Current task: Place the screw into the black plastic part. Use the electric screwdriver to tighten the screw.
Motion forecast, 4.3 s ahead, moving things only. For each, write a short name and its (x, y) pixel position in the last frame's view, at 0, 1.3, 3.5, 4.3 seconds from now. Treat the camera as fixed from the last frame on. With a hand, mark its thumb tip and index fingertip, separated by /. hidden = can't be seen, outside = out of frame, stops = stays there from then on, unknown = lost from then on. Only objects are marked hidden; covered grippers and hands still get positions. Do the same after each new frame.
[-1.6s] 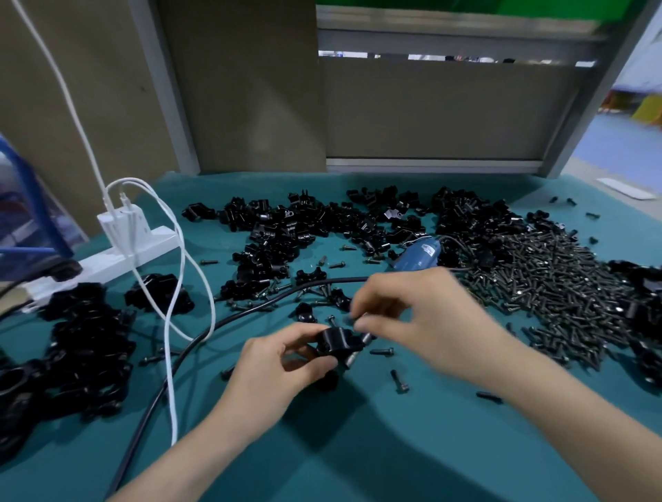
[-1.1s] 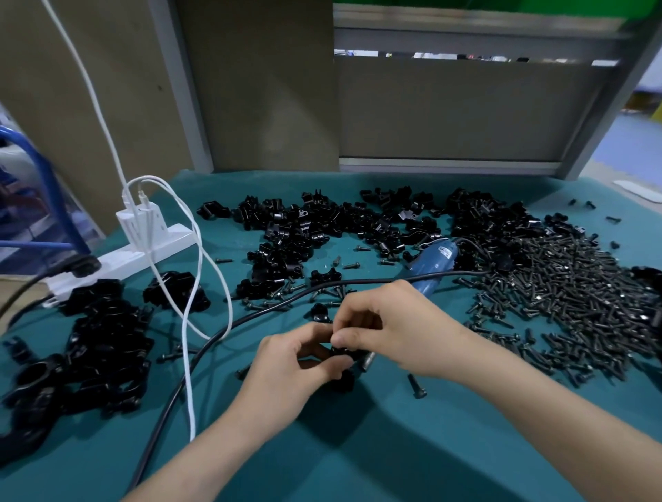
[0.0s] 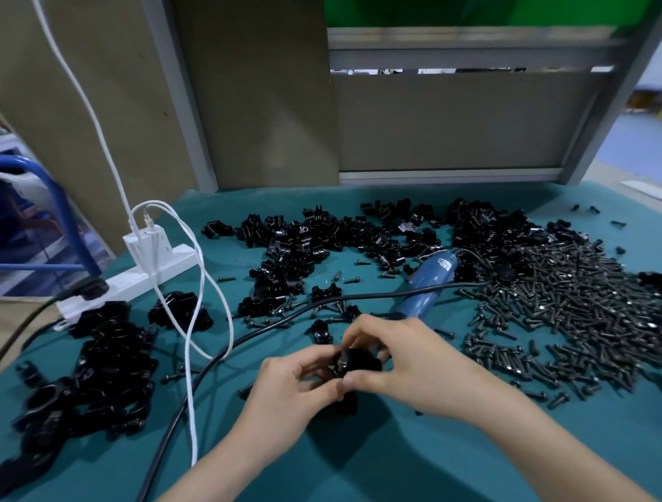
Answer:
black plastic clamp: (356, 364) (350, 316) (354, 330) (361, 338)
blue electric screwdriver: (419, 296) (419, 296) (489, 216) (492, 218)
dark metal screw: (342, 362) (336, 299) (355, 321) (351, 328)
left hand: (358, 379)/(358, 346) (352, 309)/(366, 294) (377, 327)/(377, 312) (385, 341)/(384, 326)
right hand: (334, 376)/(337, 346) (446, 271)/(445, 278) (532, 155)/(492, 171) (543, 169)/(500, 177)

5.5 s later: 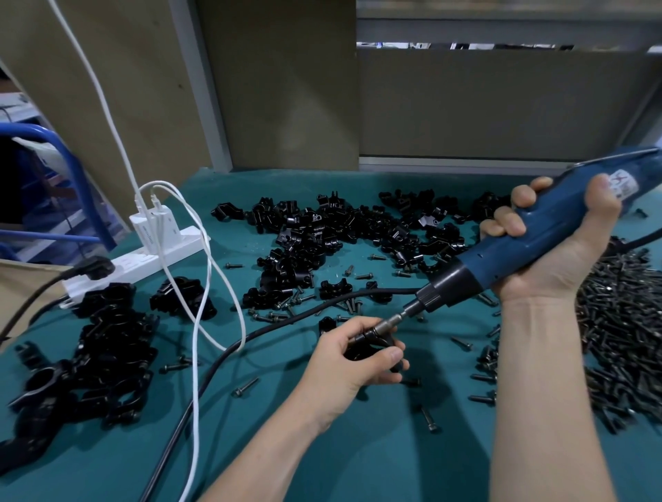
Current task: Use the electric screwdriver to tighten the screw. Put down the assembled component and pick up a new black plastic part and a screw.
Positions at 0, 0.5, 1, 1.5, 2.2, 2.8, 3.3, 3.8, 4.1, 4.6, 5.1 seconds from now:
black plastic clamp: (369, 349) (374, 356) (379, 364) (356, 342) hidden hidden hidden (383, 338) (381, 342) (383, 348) (394, 371)
blue electric screwdriver: (525, 236) (540, 260) (551, 274) (533, 261) hidden hidden hidden (435, 319) (430, 321) stops
right hand: (611, 182)/(536, 184) (621, 185)/(553, 184) (617, 230)/(572, 214) (602, 221)/(556, 209) unknown

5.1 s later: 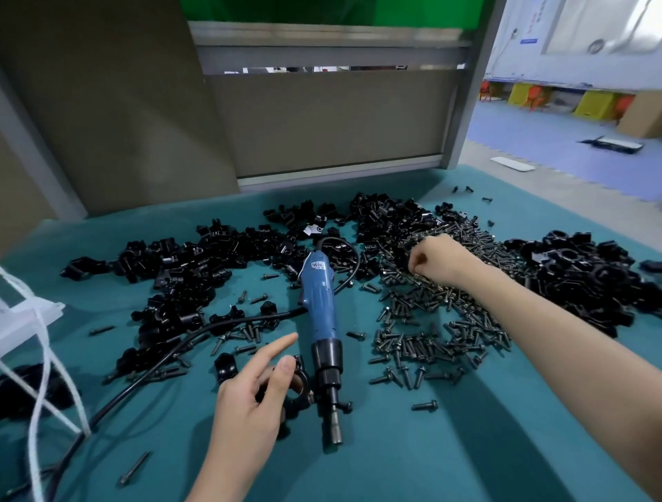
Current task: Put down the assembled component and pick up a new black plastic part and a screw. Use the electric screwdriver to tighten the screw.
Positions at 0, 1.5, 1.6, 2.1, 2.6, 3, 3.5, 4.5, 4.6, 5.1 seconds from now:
black plastic clamp: (290, 387) (268, 380) (254, 387) (260, 384) (265, 382) (270, 384) (278, 386) (255, 372) stops
blue electric screwdriver: (323, 321) (323, 321) (323, 321) (323, 321) (323, 321) (323, 321) (323, 321) (325, 319) (334, 306) (341, 243)
dark metal screw: hidden hidden (351, 246) (249, 357) (252, 360) (255, 364) (260, 360) (268, 354) stops
left hand: (287, 361)/(301, 332) (264, 344)/(275, 357) (257, 343)/(264, 368) (245, 345)/(272, 356) (244, 343)/(273, 371) (244, 345)/(264, 380) (243, 347)/(281, 373) (215, 339)/(255, 381) (215, 338)/(257, 376) (216, 351)/(270, 376)
right hand: (423, 264)/(411, 271) (382, 246)/(382, 242) (355, 248)/(352, 245) (247, 351)/(262, 358) (252, 349)/(267, 360) (252, 361)/(273, 365) (264, 362)/(288, 360) (302, 320)/(324, 314) (300, 301)/(314, 298) (350, 202)/(317, 210)

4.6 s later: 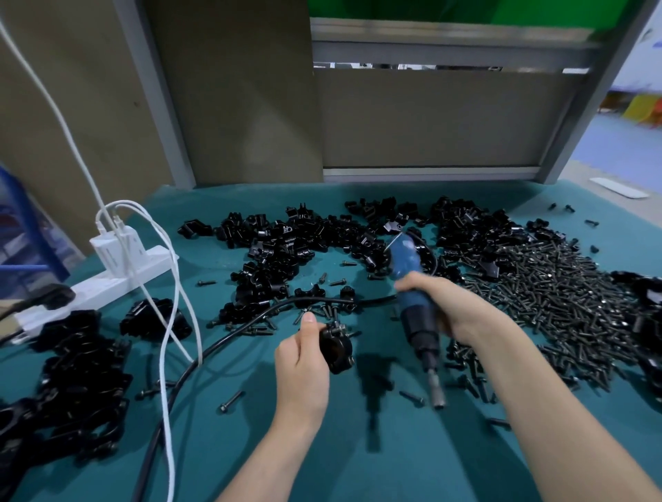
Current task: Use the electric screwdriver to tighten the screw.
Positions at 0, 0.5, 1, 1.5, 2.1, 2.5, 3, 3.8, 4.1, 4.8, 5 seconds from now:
blue electric screwdriver: (416, 302) (433, 242) (455, 245) (448, 238) (444, 236) (444, 236) (442, 233) (464, 233) (459, 233) (428, 275) (406, 296)
dark metal screw: (351, 334) (353, 334) (355, 332) (344, 330) (338, 329) hidden hidden hidden hidden hidden hidden
left hand: (309, 307)/(336, 351) (316, 318)/(349, 353) (330, 317)/(341, 345) (327, 317)/(345, 342) (320, 317)/(362, 339) (317, 316)/(360, 337) (317, 316)/(360, 336) (323, 313)/(366, 344) (317, 314)/(360, 344) (308, 312)/(336, 324) (309, 317)/(336, 327)
right hand: (387, 291)/(395, 291) (454, 202)/(413, 206) (499, 197)/(457, 205) (490, 190)/(448, 199) (478, 189)/(449, 193) (478, 188)/(448, 193) (480, 187)/(448, 189) (500, 196)/(473, 179) (489, 194)/(468, 184) (429, 220)/(415, 244) (400, 241)/(395, 264)

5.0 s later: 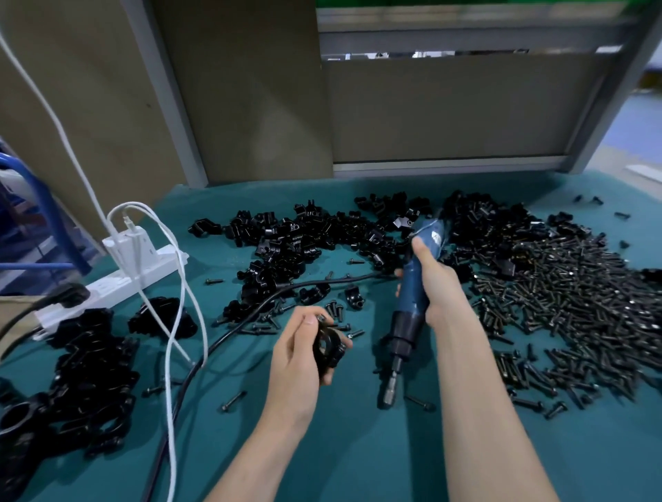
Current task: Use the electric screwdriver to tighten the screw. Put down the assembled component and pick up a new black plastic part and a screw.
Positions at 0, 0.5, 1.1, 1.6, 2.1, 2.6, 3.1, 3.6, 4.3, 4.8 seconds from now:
black plastic clamp: (328, 348) (336, 346) (347, 366) (350, 367) (350, 367) (342, 364) (342, 366) (346, 363) (339, 360) (340, 357)
blue electric screwdriver: (414, 295) (417, 300) (418, 298) (418, 298) (418, 298) (418, 298) (418, 298) (418, 298) (455, 241) (466, 268)
dark metal screw: hidden hidden hidden hidden hidden (341, 344) (341, 340) (341, 336) (351, 337) (353, 337)
left hand: (310, 318)/(336, 328) (324, 314)/(341, 315) (337, 327)/(355, 336) (341, 330)/(360, 336) (341, 328)/(364, 350) (328, 323)/(355, 355) (331, 327)/(346, 359) (331, 321)/(357, 354) (323, 323)/(357, 347) (321, 322)/(347, 348)
right hand: (407, 239)/(402, 262) (414, 240)/(436, 250) (391, 334)/(382, 330) (554, 306)/(547, 312) (543, 294)/(534, 298) (355, 343)/(344, 341) (348, 346)/(335, 345) (339, 329)/(341, 328) (468, 175)/(451, 174) (497, 221)/(479, 227)

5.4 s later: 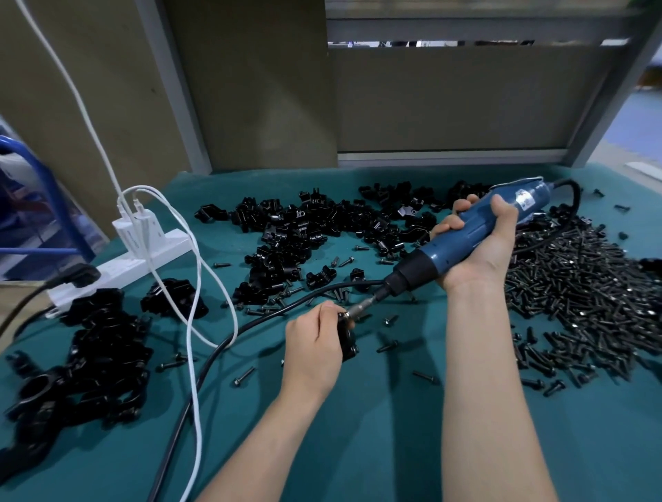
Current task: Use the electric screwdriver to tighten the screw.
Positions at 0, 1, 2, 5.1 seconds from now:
black plastic clamp: (345, 335) (337, 337) (335, 337) (135, 314)
left hand: (328, 297)/(354, 329) (326, 299)/(350, 326) (319, 299)/(353, 332) (131, 314)/(137, 285)
right hand: (485, 196)/(471, 201) (508, 195)/(473, 180) (498, 201)/(466, 185) unknown

